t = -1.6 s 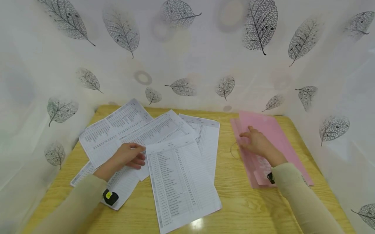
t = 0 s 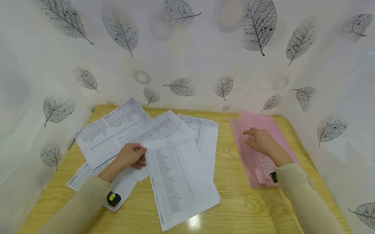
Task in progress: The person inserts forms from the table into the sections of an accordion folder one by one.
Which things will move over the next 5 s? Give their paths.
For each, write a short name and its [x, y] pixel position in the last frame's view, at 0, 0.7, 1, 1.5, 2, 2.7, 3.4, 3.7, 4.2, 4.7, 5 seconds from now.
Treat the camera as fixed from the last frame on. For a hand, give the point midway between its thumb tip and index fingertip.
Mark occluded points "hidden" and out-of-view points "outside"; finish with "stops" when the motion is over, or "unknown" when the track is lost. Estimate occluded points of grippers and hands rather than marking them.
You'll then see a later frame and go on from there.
white printed form: [180, 179] [180, 175] [182, 175] [182, 173] [190, 160] [209, 142] [225, 138] [228, 139] [237, 140] [242, 141] [246, 142]
left hand: [146, 153] [152, 151] [154, 152] [157, 150] [165, 139] [183, 124] [198, 121] [203, 120] [213, 119] [220, 121] [223, 120]
right hand: [245, 137] [250, 134] [250, 133] [252, 133] [256, 130] stops

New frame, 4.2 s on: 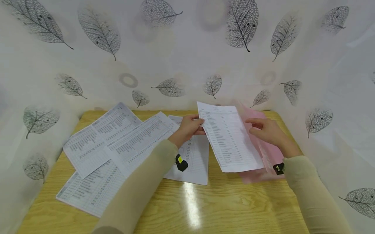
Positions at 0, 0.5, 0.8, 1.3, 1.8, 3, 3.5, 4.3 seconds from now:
white printed form: [229, 137] [234, 138] [238, 138] [241, 139] [246, 140] [249, 141] [251, 141] [252, 141]
left hand: [204, 118] [211, 119] [214, 119] [221, 121] [230, 124] [238, 137] [242, 135] [243, 136]

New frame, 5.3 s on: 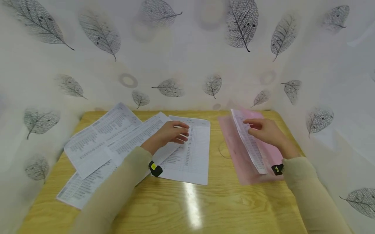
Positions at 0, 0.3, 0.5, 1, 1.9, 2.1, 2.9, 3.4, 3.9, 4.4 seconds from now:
white printed form: [142, 142] [142, 142] [142, 142] [142, 142] [146, 146] [147, 147] [147, 150] [148, 151] [153, 149] [163, 145]
left hand: [188, 129] [166, 127] [153, 126] [131, 126] [120, 126] [121, 128] [130, 133] [131, 136] [135, 139] [141, 137]

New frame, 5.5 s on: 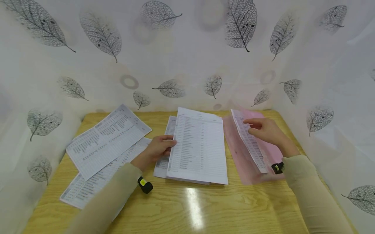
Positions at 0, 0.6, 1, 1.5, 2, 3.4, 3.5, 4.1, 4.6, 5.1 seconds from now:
white printed form: [198, 146] [208, 143] [208, 141] [213, 143] [216, 140] [228, 141] [226, 141] [226, 142] [224, 138] [228, 141]
left hand: [175, 139] [185, 138] [186, 137] [190, 138] [193, 137] [208, 140] [207, 140] [204, 139] [203, 137] [210, 140]

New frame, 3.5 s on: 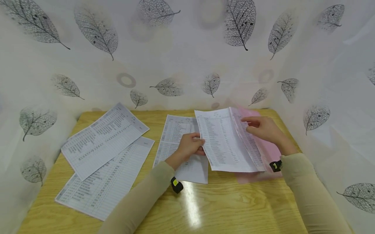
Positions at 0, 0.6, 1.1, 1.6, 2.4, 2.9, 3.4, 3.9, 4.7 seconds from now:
white printed form: [224, 140] [224, 141] [222, 137] [226, 140] [234, 142] [237, 142] [238, 142] [239, 143] [240, 143]
left hand: [205, 139] [203, 138] [201, 135] [208, 139] [221, 142] [226, 142] [225, 142] [225, 141] [231, 140]

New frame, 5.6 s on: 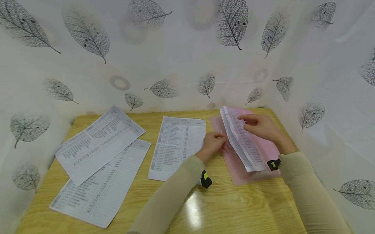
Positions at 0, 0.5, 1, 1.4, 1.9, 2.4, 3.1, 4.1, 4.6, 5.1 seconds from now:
left hand: [227, 139] [218, 140] [193, 136] [174, 135] [159, 134] [153, 136] [154, 139] [161, 143] stops

